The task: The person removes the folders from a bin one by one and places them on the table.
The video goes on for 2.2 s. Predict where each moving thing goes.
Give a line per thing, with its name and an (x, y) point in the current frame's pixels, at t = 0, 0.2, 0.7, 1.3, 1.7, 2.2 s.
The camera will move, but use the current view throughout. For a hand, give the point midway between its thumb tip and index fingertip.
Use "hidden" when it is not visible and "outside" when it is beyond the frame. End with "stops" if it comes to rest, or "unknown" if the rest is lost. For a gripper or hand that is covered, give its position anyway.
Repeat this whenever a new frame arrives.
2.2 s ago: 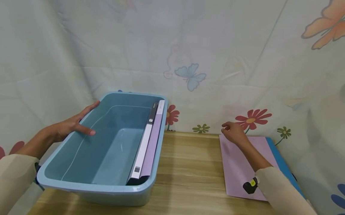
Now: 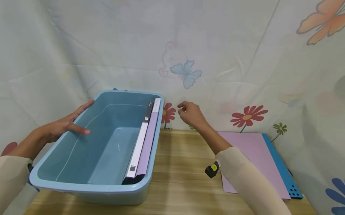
right hand: (175, 108) (171, 107) (156, 101) (142, 109) (140, 115) unknown

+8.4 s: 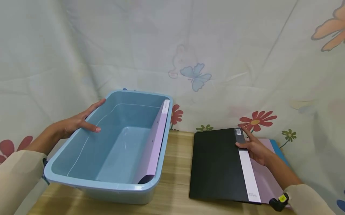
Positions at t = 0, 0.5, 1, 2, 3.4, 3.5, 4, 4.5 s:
black folder with white spine: (222, 165) (228, 168) (239, 168) (244, 169) stops
right hand: (234, 133) (243, 139) (252, 142) (257, 146) (224, 127) (220, 126) (207, 121) (191, 117)

